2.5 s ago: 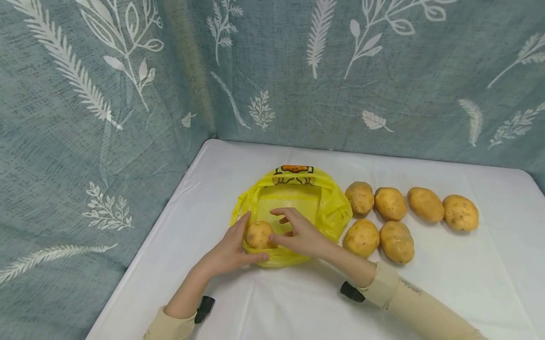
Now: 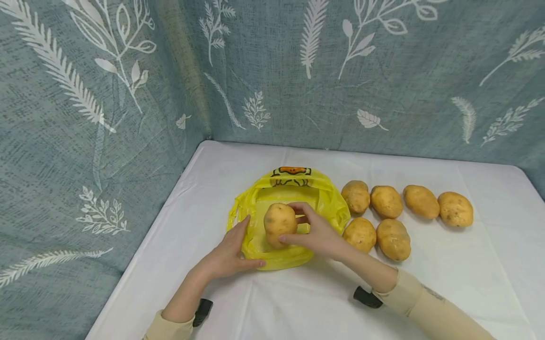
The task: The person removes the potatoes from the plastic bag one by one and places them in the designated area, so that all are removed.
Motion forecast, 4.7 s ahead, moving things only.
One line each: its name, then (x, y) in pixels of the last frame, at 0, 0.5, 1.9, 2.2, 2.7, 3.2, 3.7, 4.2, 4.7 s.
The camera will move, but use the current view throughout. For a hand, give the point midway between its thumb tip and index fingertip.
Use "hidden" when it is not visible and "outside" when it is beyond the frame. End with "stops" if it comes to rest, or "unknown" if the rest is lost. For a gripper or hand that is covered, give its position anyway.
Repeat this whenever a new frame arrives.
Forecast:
yellow potato: (280, 225) (299, 221) (363, 217) (384, 219) (410, 223) (425, 226) (434, 233) (432, 238) (428, 242)
right hand: (272, 220) (291, 215) (358, 210) (378, 211) (404, 215) (419, 218) (429, 224) (426, 232) (421, 234)

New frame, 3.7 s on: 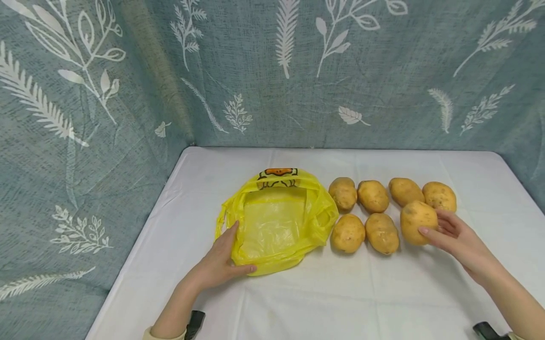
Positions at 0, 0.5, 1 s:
right hand: (413, 215) (411, 222) (406, 225)

